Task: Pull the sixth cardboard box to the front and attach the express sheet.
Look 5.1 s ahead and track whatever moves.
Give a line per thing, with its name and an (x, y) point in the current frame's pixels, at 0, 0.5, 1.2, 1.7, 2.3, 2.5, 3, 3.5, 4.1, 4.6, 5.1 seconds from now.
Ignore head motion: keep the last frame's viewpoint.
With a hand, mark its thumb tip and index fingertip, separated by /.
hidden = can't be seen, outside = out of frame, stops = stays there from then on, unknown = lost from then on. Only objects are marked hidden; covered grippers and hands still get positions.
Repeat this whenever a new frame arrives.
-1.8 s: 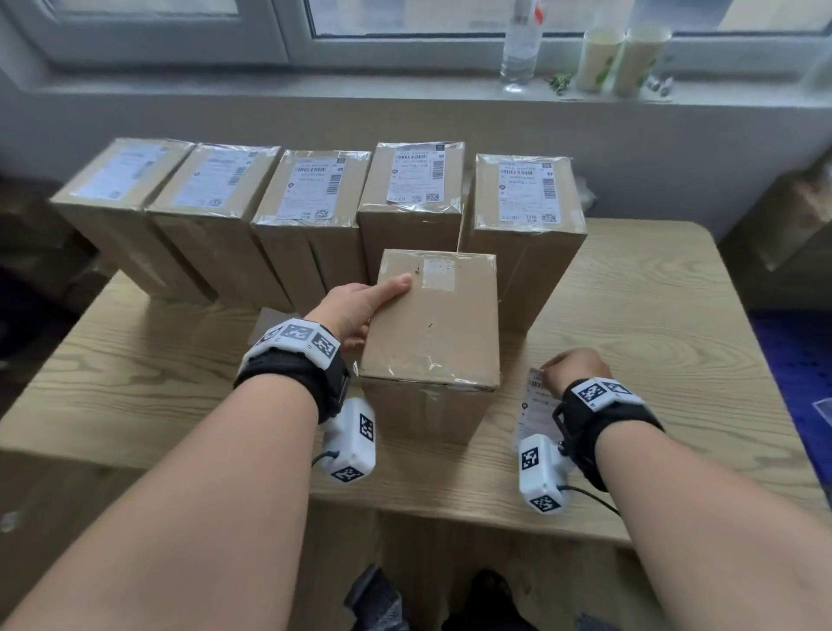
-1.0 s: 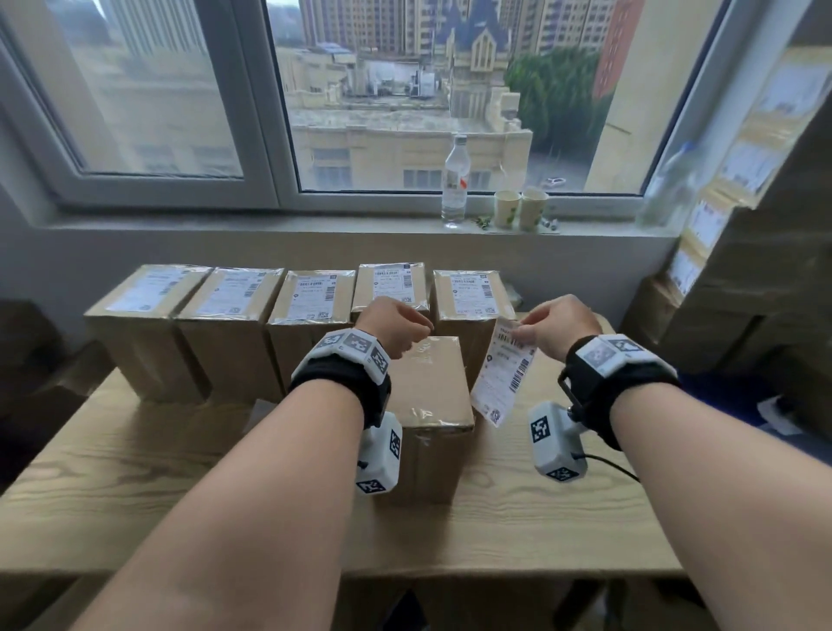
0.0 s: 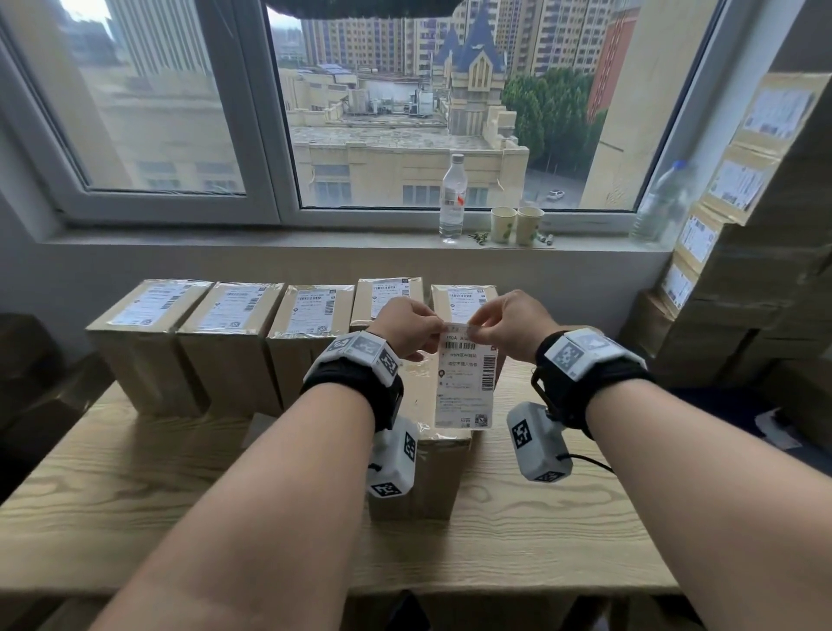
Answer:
printed white shipping label: (465, 377) (456, 369) (470, 354) (451, 356) (399, 339) (376, 337) (335, 360) (347, 363) (388, 346) (417, 343) (420, 376)
white label backing paper: hidden hidden hidden hidden (364, 327) (331, 363) (265, 419) stops
left hand: (444, 321)/(445, 330) (422, 316)/(425, 325) (443, 322)/(453, 311) (435, 323)/(434, 325) (362, 340)/(365, 345) (305, 371)/(292, 372) (242, 444)/(236, 452) (272, 399)/(272, 397) (368, 344)/(365, 346) (391, 354)/(380, 345) (398, 408)/(401, 386)
right hand: (462, 335)/(466, 336) (474, 327)/(478, 321) (450, 313)/(456, 311) (436, 316)/(449, 313) (423, 326)/(427, 300) (401, 331)/(408, 305) (361, 348)/(366, 327) (369, 346)/(375, 328) (411, 330)/(418, 308) (441, 340)/(443, 326) (444, 401)/(439, 382)

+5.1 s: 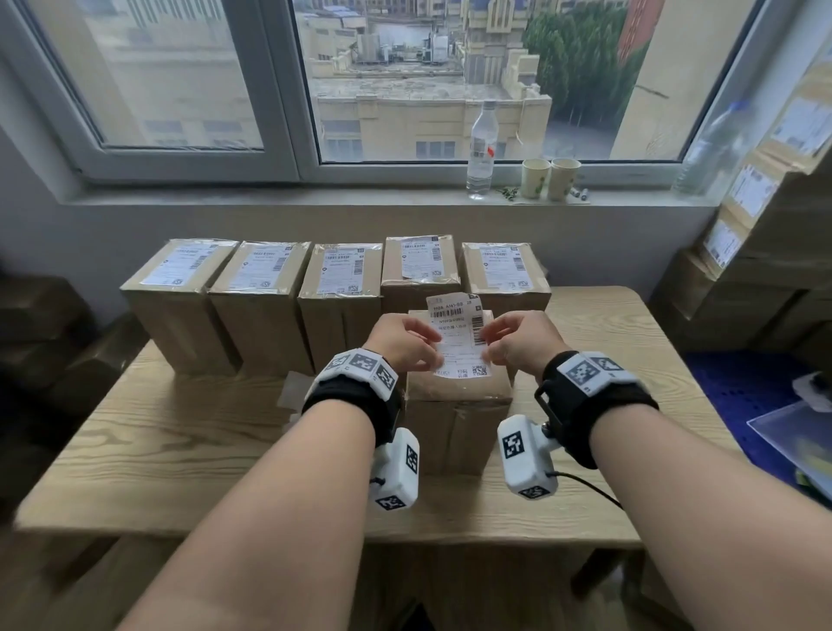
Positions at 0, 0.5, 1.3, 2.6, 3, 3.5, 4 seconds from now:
printed white shipping label: (459, 336) (457, 342) (456, 347) (452, 353) stops
left hand: (437, 367)/(441, 346) (448, 378)/(442, 349) (457, 382)/(444, 354) (442, 343)/(412, 317) (443, 319)/(415, 322) (446, 314)/(414, 324) (437, 330)/(410, 329)
right hand: (485, 361)/(479, 342) (476, 364)/(475, 344) (462, 380)/(467, 350) (458, 338)/(474, 309) (460, 318)/(474, 315) (460, 313)/(474, 317) (463, 322)/(487, 309)

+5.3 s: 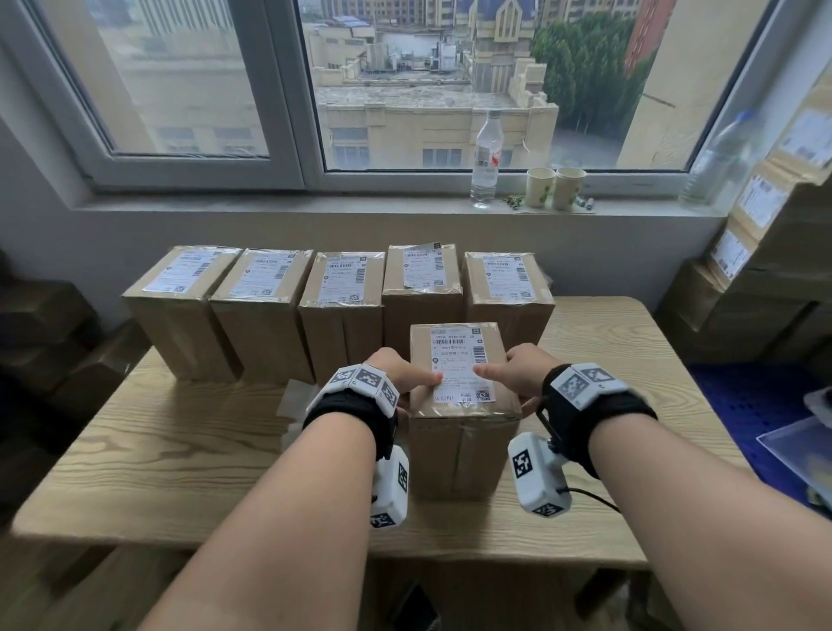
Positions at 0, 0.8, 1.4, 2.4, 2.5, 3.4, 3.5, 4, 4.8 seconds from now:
brown cardboard box: (460, 406) (577, 416) (646, 329) (594, 300) (595, 298) (590, 292) stops
printed white shipping label: (460, 364) (589, 352) (656, 281) (594, 271) (594, 271) (582, 270) stops
left hand: (443, 377)/(417, 383) (559, 353)/(531, 366) (629, 286)/(609, 297) (564, 289)/(555, 284) (564, 291)/(554, 285) (526, 276)/(526, 274) (528, 275)/(528, 274) (527, 284)/(532, 284) (431, 298)/(438, 296)
right hand: (467, 366)/(492, 376) (606, 349)/(633, 369) (676, 286)/(696, 298) (608, 292)/(618, 288) (606, 291)/(620, 287) (576, 285)/(591, 267) (577, 279)/(588, 263) (586, 279)/(585, 268) (486, 280)/(490, 274)

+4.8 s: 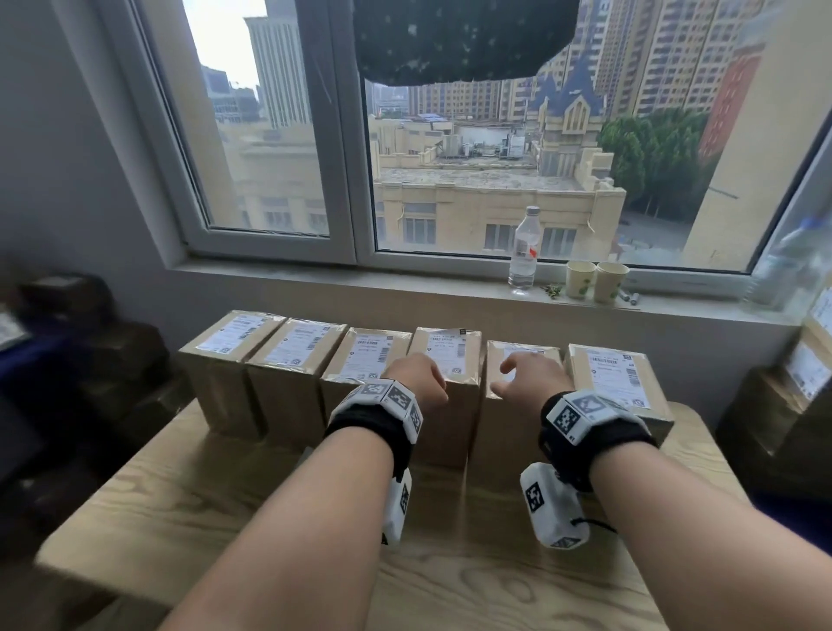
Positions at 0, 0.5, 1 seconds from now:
left hand: (439, 391)/(447, 389) (379, 326)/(386, 321) (396, 226)/(393, 229)
right hand: (496, 379)/(503, 372) (437, 323)/(452, 319) (462, 216)/(487, 230)

